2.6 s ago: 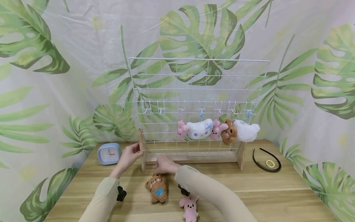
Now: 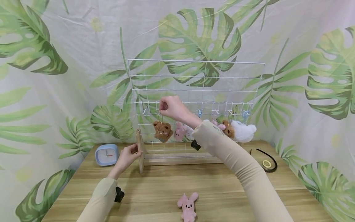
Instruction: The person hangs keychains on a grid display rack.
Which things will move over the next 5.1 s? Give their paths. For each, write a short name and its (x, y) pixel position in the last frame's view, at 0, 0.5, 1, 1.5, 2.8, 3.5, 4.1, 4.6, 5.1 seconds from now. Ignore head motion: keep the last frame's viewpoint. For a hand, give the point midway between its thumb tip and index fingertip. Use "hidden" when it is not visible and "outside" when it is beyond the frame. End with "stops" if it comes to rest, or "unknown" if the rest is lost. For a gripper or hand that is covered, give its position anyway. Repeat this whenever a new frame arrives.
pink bunny plush keychain: (188, 208) (188, 208) (188, 208) (188, 208) (187, 205) (185, 196) (175, 170) (156, 144) (148, 132)
right hand: (156, 111) (157, 129) (174, 177) (178, 191) (178, 183) (176, 171) (166, 144) (147, 120) (139, 111)

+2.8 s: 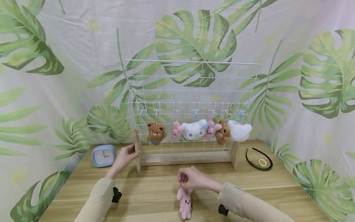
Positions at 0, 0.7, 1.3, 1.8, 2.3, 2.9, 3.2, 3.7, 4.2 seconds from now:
pink bunny plush keychain: (185, 204) (182, 195) (172, 169) (153, 144) (145, 132) (141, 132) (143, 133) (141, 136) (143, 136)
right hand: (175, 182) (173, 170) (163, 144) (144, 120) (136, 111) (133, 108) (134, 111) (137, 111) (155, 125)

